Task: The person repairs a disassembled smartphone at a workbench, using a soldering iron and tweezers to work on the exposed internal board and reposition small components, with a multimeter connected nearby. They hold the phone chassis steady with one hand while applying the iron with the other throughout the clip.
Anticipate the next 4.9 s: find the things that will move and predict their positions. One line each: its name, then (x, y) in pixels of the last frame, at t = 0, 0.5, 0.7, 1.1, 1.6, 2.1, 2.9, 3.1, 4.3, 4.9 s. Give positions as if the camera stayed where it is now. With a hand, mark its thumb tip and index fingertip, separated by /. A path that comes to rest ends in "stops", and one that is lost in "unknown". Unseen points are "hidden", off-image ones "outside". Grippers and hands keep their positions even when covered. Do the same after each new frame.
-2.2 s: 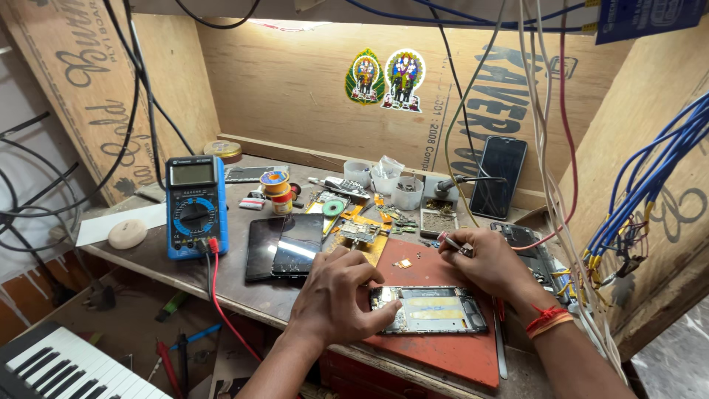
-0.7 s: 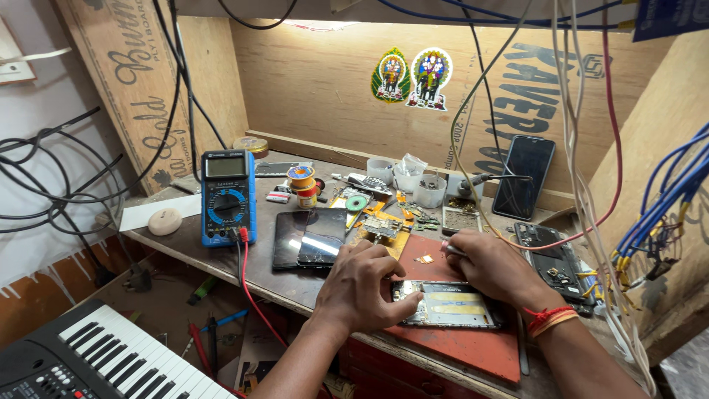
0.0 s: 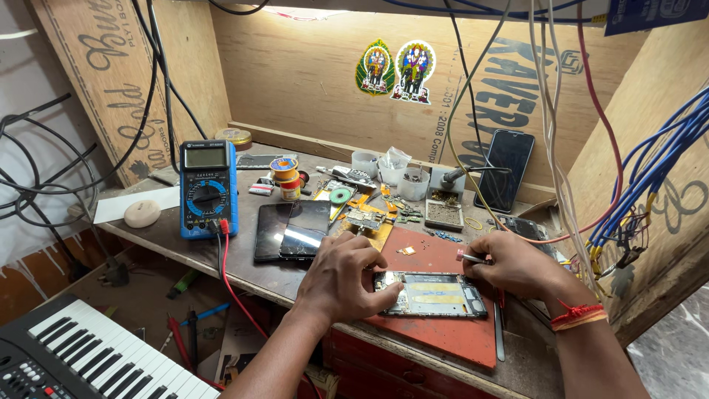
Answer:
silver precision screwdriver with pink cap: (475, 259) (478, 257) (478, 256) (478, 256) (480, 233) (478, 234) (476, 235) (473, 236) (478, 242) (472, 238)
right hand: (462, 270)/(469, 269) (463, 265)/(469, 268) (464, 265)/(469, 265) (465, 263)/(472, 266) (481, 214)/(477, 194) (480, 209)/(482, 195) (474, 212)/(479, 197) (472, 225)/(474, 200) (472, 234)/(480, 206) (471, 242)/(467, 204)

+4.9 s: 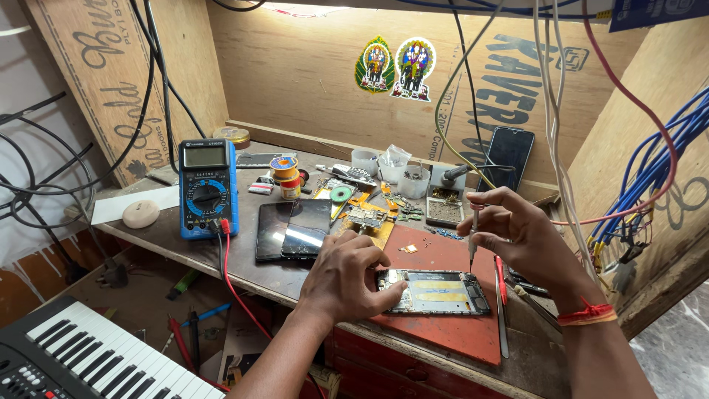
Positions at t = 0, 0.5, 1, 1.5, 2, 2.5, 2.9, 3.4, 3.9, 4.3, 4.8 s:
silver precision screwdriver with pink cap: (473, 235) (476, 236) (477, 236) (479, 237) (472, 236) (469, 235) (443, 228) (440, 239) (439, 241) (438, 239) (438, 283)
left hand: (400, 286)/(381, 276) (400, 285)/(380, 274) (401, 285)/(380, 275) (401, 286)/(380, 275) (381, 263)/(373, 276) (379, 263)/(372, 276) (375, 255)/(370, 263) (379, 253)/(374, 262) (377, 249)/(373, 261) (376, 249)/(376, 254) (378, 249)/(377, 257)
right hand: (472, 239)/(468, 202) (475, 232)/(477, 204) (474, 230)/(475, 204) (473, 234)/(482, 209) (467, 238)/(467, 202) (463, 237)/(459, 202) (439, 232)/(433, 226) (431, 244)/(433, 240) (436, 246)/(440, 239) (427, 243)/(434, 238) (424, 301)/(430, 298)

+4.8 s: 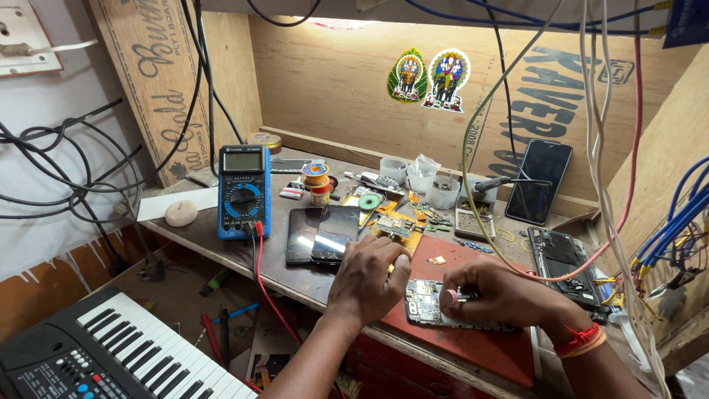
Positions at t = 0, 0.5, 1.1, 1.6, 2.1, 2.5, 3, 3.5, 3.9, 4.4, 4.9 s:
silver precision screwdriver with pink cap: (464, 297) (454, 300) (438, 307) (438, 306) (437, 309) (438, 310) (439, 301) (444, 275) (454, 269) (443, 282) (440, 283)
right hand: (449, 315)/(456, 312) (442, 314)/(440, 311) (430, 321)/(423, 315) (431, 318)/(427, 312) (433, 324)/(429, 316) (437, 326)/(430, 317) (426, 318)/(421, 312) (436, 288)/(425, 286) (454, 263)/(456, 232) (452, 269)/(467, 240) (447, 270)/(463, 246)

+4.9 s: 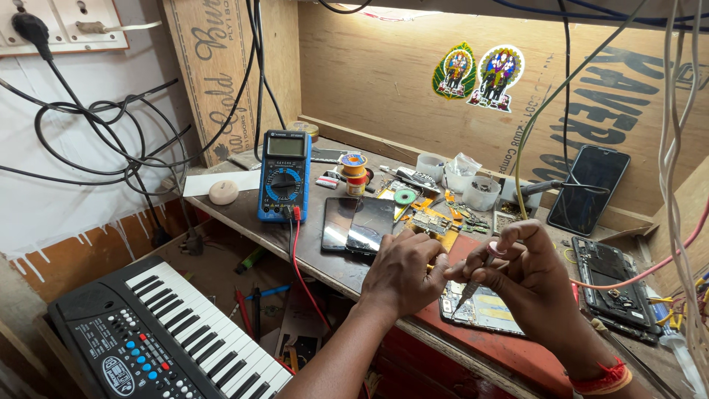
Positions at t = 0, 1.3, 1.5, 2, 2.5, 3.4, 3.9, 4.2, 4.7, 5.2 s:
left hand: (442, 258)/(439, 261) (443, 259)/(439, 262) (442, 258)/(439, 262) (442, 257)/(437, 264) (444, 259)/(438, 263) (440, 259)/(435, 265) (439, 259)/(434, 264) (446, 272)/(442, 275) (457, 293)/(436, 287) (456, 294)/(439, 289)
right hand: (481, 272)/(501, 249) (477, 276)/(494, 247) (475, 281)/(489, 245) (468, 289)/(478, 248) (471, 295)/(473, 253) (471, 288)/(477, 256) (468, 289)/(477, 256) (474, 292)/(477, 258) (470, 294)/(475, 257) (466, 294)/(476, 253)

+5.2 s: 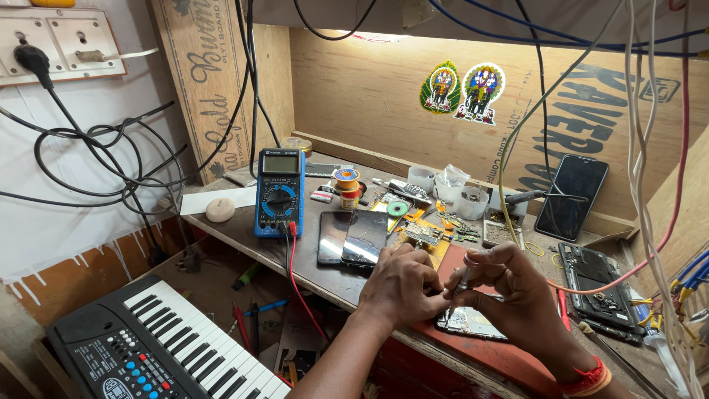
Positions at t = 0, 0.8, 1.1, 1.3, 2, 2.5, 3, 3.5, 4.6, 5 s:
silver precision screwdriver with pink cap: (460, 288) (459, 288) (459, 286) (460, 286) (465, 282) (458, 287) (487, 244) (514, 248) (486, 259) (461, 274)
left hand: (450, 302)/(434, 298) (449, 299)/(429, 296) (451, 303)/(432, 298) (453, 306)/(434, 297) (446, 301)/(430, 299) (447, 304)/(430, 298) (433, 270)/(427, 278) (423, 263)/(430, 254) stops
right hand: (459, 302)/(468, 262) (458, 304)/(466, 269) (457, 302)/(465, 264) (457, 302)/(465, 263) (450, 295)/(476, 274) (457, 305)/(467, 268) (481, 261)/(491, 219) (498, 247)/(495, 244) (477, 266)/(477, 265) (451, 283)/(451, 282)

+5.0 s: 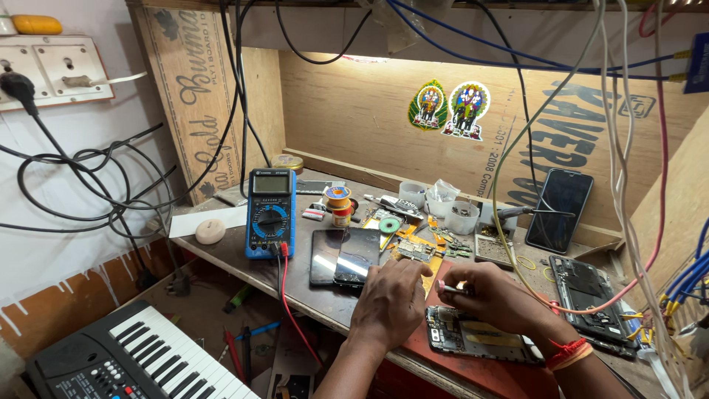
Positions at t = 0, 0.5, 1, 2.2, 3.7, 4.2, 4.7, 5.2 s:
left hand: (418, 281)/(426, 272) (421, 281)/(427, 274) (420, 280)/(427, 273) (422, 280)/(428, 274) (424, 279)/(430, 271) (422, 287)/(423, 298) (421, 286)/(422, 287) (420, 285)/(423, 285)

